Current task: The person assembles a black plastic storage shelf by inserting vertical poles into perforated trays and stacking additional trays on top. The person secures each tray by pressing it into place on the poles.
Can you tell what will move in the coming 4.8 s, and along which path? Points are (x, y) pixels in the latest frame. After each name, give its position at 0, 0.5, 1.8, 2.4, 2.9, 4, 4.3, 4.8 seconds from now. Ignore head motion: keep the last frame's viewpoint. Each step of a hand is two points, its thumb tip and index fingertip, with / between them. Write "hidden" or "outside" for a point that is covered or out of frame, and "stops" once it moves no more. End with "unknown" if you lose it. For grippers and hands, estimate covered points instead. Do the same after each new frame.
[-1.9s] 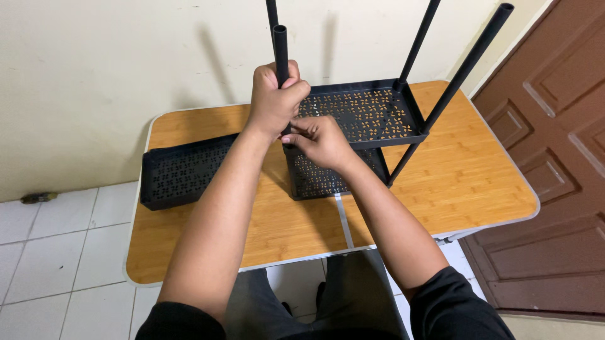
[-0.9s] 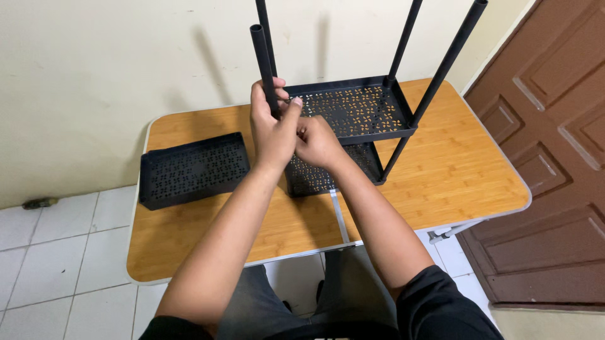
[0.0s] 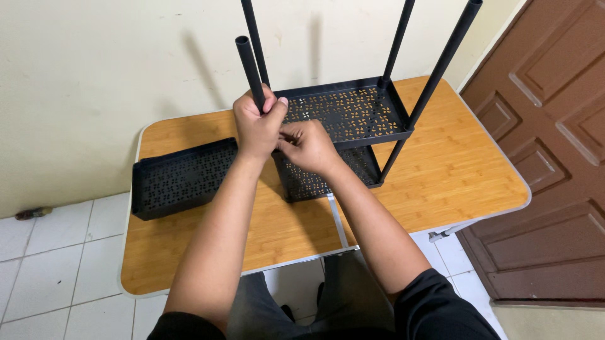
left hand: (284, 100)/(269, 114) (284, 107)/(263, 113) (282, 98)/(272, 96) (285, 95)/(264, 106) (282, 97)/(265, 81) (276, 94)/(262, 101) (281, 95)/(272, 92) (293, 104)/(278, 90)
right hand: (279, 141)/(277, 138) (272, 145)/(273, 135) (286, 146)/(279, 142) (275, 146)/(271, 134) (285, 141)/(279, 138) (269, 147)/(274, 136) (282, 143)/(280, 135) (282, 136)/(281, 125)

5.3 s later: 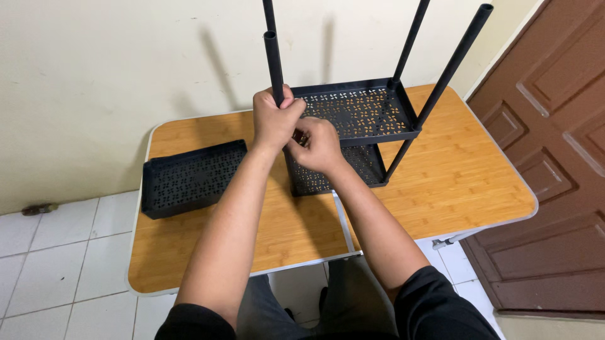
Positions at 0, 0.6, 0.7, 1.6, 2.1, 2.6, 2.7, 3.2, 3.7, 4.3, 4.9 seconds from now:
black plastic pole: (278, 83) (277, 81) (277, 80) (279, 81) (279, 82) (277, 86) (275, 84) (276, 82) (278, 80) (280, 84) (283, 107)
left hand: (299, 103)/(282, 113) (297, 96)/(284, 106) (301, 93)/(286, 99) (300, 82)/(284, 95) (301, 83)/(286, 89) (299, 84)/(289, 89) (300, 87)/(286, 90) (296, 88)/(287, 92) (297, 91)/(283, 96) (297, 89)/(285, 93) (253, 131)/(237, 108)
right hand: (289, 140)/(292, 133) (291, 137)/(292, 126) (291, 137)/(291, 124) (285, 138)/(286, 123) (287, 133)/(288, 128) (294, 138)/(290, 134) (292, 138)/(292, 135) (290, 137)/(288, 133) (279, 139)/(287, 129) (282, 141)/(289, 130) (296, 161)/(304, 132)

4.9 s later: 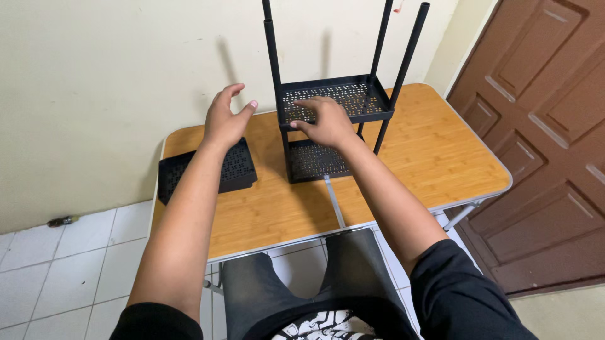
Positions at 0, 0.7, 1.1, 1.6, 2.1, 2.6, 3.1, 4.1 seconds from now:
black plastic shelf frame: (340, 115) (318, 126) stops
black perforated tray: (222, 170) (222, 170) (222, 170) (203, 168) (209, 168) (209, 167) (200, 160) (180, 52)
left hand: (255, 103)/(241, 85) (220, 150)/(201, 130) (193, 168)/(174, 151) (169, 178)/(156, 167) (168, 180)/(147, 174) (166, 182)/(150, 171) (154, 178)/(138, 167) (89, 96)/(69, 58)
right hand: (291, 125)/(297, 103) (271, 168)/(278, 163) (244, 186)/(245, 175) (235, 168)/(245, 146) (244, 164)/(259, 148) (248, 164)/(254, 148) (246, 159)/(248, 139) (245, 54)/(254, 34)

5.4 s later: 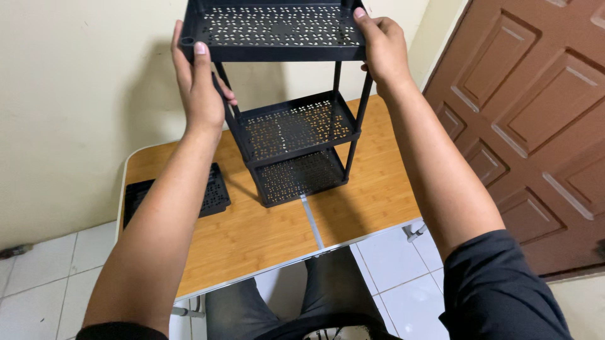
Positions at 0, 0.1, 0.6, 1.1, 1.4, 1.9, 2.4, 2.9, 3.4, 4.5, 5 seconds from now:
black plastic shelf frame: (297, 142) (297, 142) (297, 142) (285, 147) (286, 147) (286, 149) (287, 143) (285, 144) (284, 143) (310, 151) (312, 149)
black plastic pole: (232, 121) (229, 127) (218, 134) (215, 134) (211, 132) (209, 131) (209, 122) (205, 118) (201, 104) (208, 86) (206, 92)
black perforated tray: (276, 26) (269, 22) (257, 30) (254, 29) (257, 31) (260, 37) (262, 34) (262, 38) (265, 32) (264, 20) (262, 25)
left hand: (198, 46)/(181, 22) (191, 40)/(174, 17) (163, 44)/(152, 25) (161, 50)/(152, 31) (169, 51)/(161, 37) (167, 51)/(167, 39) (168, 48)/(169, 41) (160, 57)/(170, 50) (155, 42)/(172, 31) (343, 51)/(356, 35) (341, 53)/(356, 39)
right hand: (360, 12)/(360, 32) (354, 15)/(360, 33) (340, 23)/(331, 22) (362, 20)/(342, 11) (368, 20)/(349, 16) (370, 24)/(356, 34) (381, 21)/(358, 31) (372, 18)/(356, 30) (375, 30)/(352, 39) (380, 31)/(351, 14) (367, 36)/(348, 27)

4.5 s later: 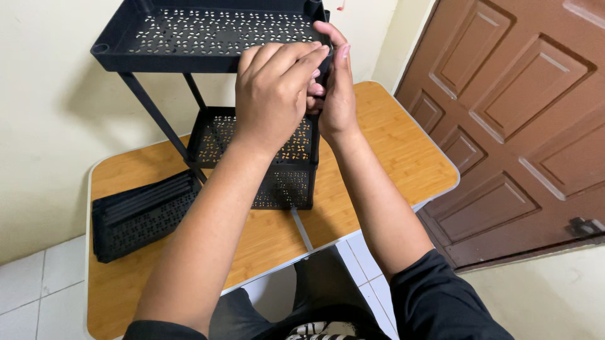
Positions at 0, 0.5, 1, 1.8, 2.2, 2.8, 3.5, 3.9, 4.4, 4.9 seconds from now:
black plastic shelf frame: (284, 166) (286, 165) (287, 164) (267, 156) (261, 160) (250, 154) (244, 144) (254, 146) (252, 146) (249, 146)
black plastic pole: (156, 115) (155, 122) (153, 122) (146, 107) (131, 107) (157, 106) (161, 81) hidden hidden hidden
black perforated tray: (219, 34) (217, 40) (217, 40) (229, 42) (219, 50) (228, 44) (221, 38) (214, 29) (209, 30) (207, 36)
left hand: (310, 68)/(323, 51) (309, 70)/(324, 56) (308, 78)/(322, 62) (229, 84)/(222, 50) (171, 90)/(88, 64) (320, 173)/(291, 135) (279, 158)/(264, 161) (239, 142)/(227, 149) (226, 137)/(215, 149) (223, 137)/(212, 148)
right hand: (349, 43)/(318, 23) (336, 48)/(315, 36) (334, 53)/(313, 45) (337, 46)/(320, 47) (333, 62)/(318, 57) (314, 75)/(311, 61) (335, 29)/(308, 26) (303, 76)/(290, 32) (293, 73)/(282, 42) (290, 75)/(281, 46)

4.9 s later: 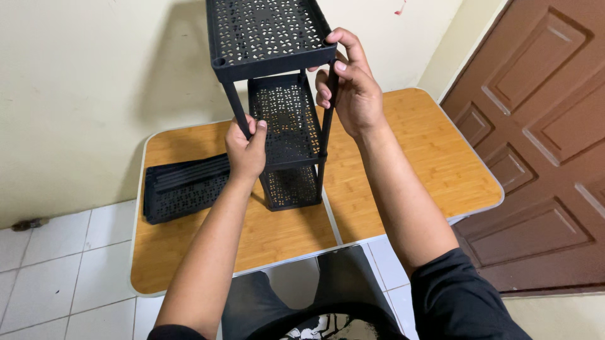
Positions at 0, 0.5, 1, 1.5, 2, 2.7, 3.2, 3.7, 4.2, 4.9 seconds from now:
black plastic shelf frame: (286, 132) (285, 133) (285, 132) (294, 153) (296, 153) (296, 153) (296, 153) (286, 154) (293, 155) (292, 162)
black plastic pole: hidden hidden hidden hidden hidden hidden hidden hidden (314, 80) (329, 85)
black perforated tray: (268, 23) (266, 27) (264, 25) (268, 26) (268, 25) (267, 24) (267, 25) (280, 27) (286, 40) (280, 45)
left hand: (264, 121)/(253, 130) (265, 124)/(252, 132) (259, 117)/(217, 105) (307, 81)/(316, 48) (305, 77)/(322, 48) (303, 79)/(321, 52) (305, 80)/(319, 56) (303, 77)/(281, 78) (242, 55)/(207, 86) (225, 69)/(208, 71)
right hand: (338, 63)/(332, 36) (333, 61)/(330, 32) (330, 67)/(327, 28) (332, 72)/(330, 44) (343, 40)/(326, 16) (336, 49)/(329, 14) (337, 48)/(322, 22) (325, 76)/(316, 36) (357, 47)/(361, 34) (377, 39)/(389, 8)

